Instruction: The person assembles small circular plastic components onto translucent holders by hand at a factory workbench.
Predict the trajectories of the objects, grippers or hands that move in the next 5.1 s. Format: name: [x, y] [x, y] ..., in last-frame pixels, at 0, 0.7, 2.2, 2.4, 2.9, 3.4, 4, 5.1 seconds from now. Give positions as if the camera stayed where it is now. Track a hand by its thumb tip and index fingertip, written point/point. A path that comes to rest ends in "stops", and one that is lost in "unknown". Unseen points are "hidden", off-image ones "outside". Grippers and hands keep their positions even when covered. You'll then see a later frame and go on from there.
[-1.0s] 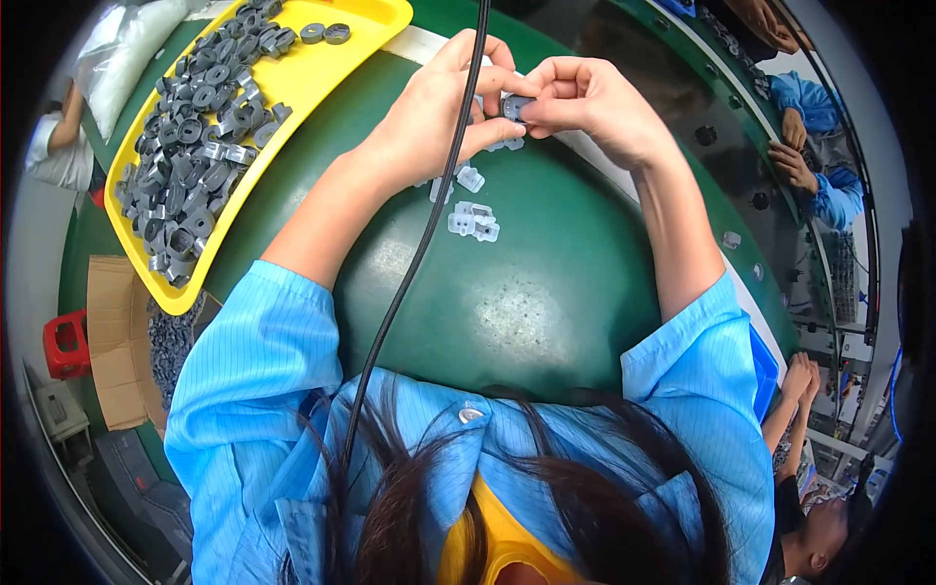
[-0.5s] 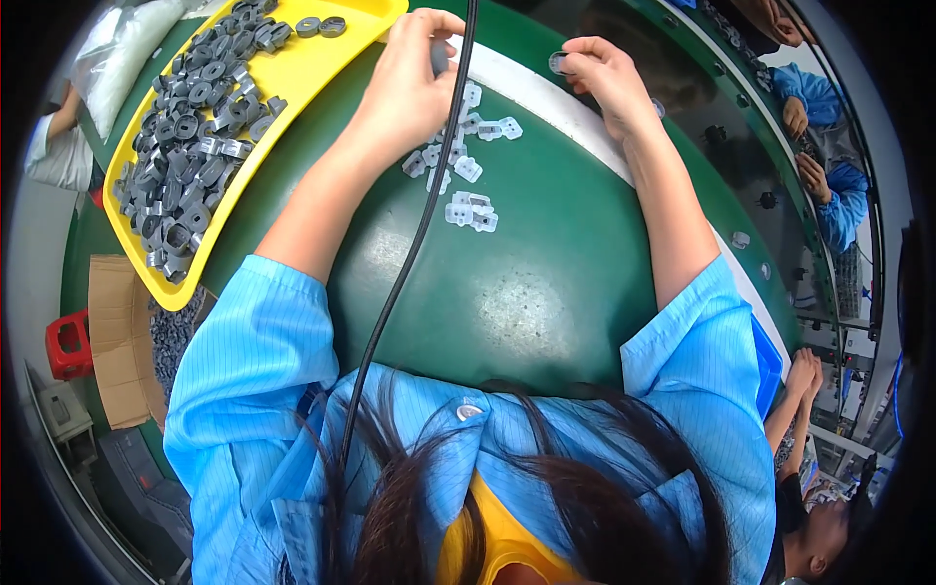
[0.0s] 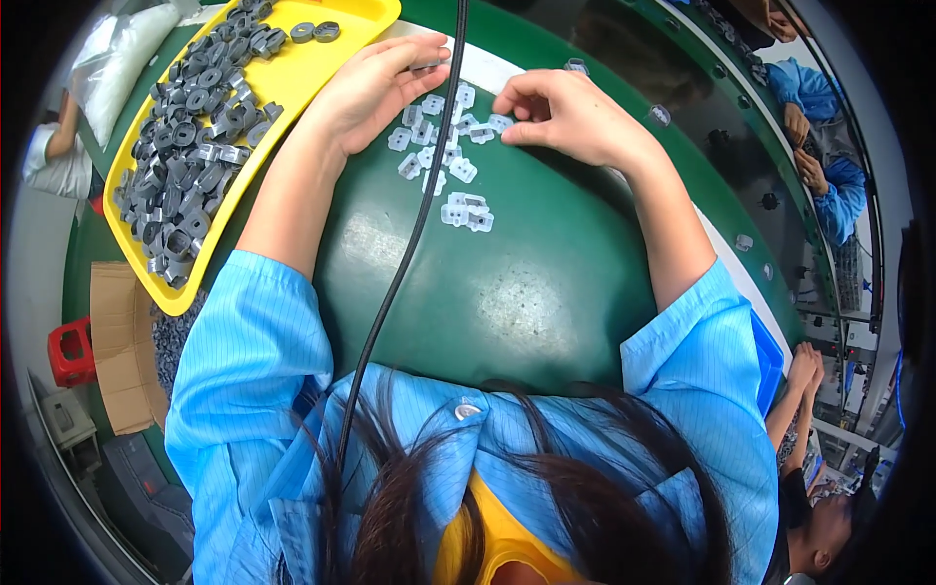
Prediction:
gray plastic ring: [427, 66] [475, 81] [505, 74] [504, 72] [533, 91] [568, 37] hidden hidden
translucent plastic holder: [500, 124] [481, 71] [506, 75] [504, 72] [543, 49] [569, 36] hidden hidden
handful of gray plastic rings: [263, 41] [263, 41] [263, 41] [263, 41] [263, 41] [290, 31] [328, 19] [465, 52]
translucent plastic holder: hidden hidden hidden hidden hidden [459, 95] [459, 95] [500, 52]
left hand: [431, 51]/[445, 38] [489, 97]/[493, 15] [519, 102]/[522, 10] [513, 101]/[506, 7] [540, 114]/[538, 42] [281, 37]/outside [341, 21]/[337, 15] [473, 63]/[468, 42]
right hand: [512, 137]/[511, 114] [492, 74]/[497, 73] [524, 68]/[516, 57] [528, 75]/[511, 65] [552, 87]/[505, 49] [577, 41]/[583, 26] [521, 69]/[516, 62] [513, 61]/[508, 59]

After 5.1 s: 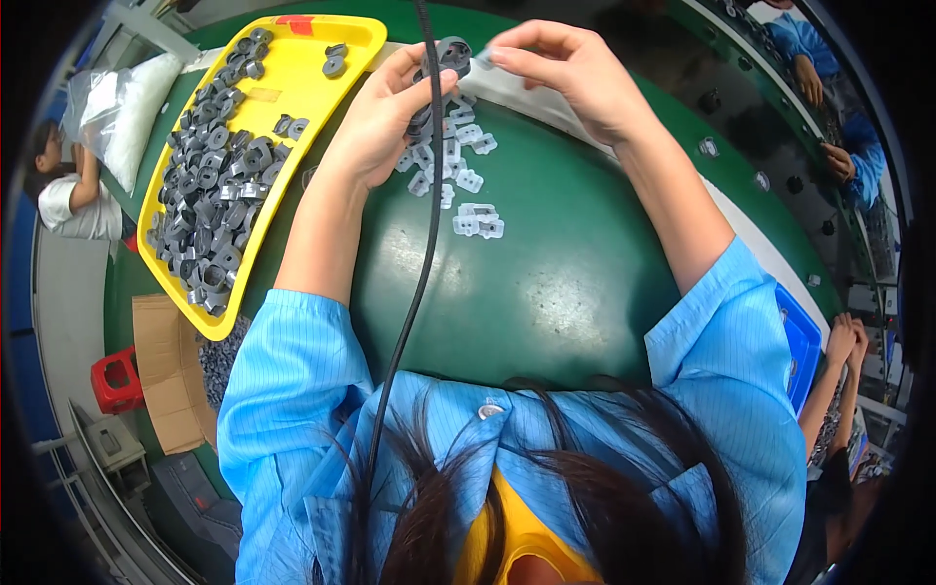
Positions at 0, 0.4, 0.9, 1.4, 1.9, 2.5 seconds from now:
handful of gray plastic rings: [443, 66] [464, 74] [459, 83] [460, 84] [468, 91] [425, 75]
gray plastic ring: [456, 53] [482, 56] [490, 70] [488, 69] [502, 80] [557, 56]
left hand: [456, 74]/[451, 55] [495, 87]/[469, 61] [489, 95]/[476, 70] [491, 101]/[476, 57] [495, 101]/[492, 61] [464, 91]/[445, 43]
right hand: [494, 66]/[492, 64] [494, 63]/[497, 55] [505, 74]/[513, 62] [494, 70]/[494, 70] [511, 77]/[501, 69] [552, 53]/[549, 49]

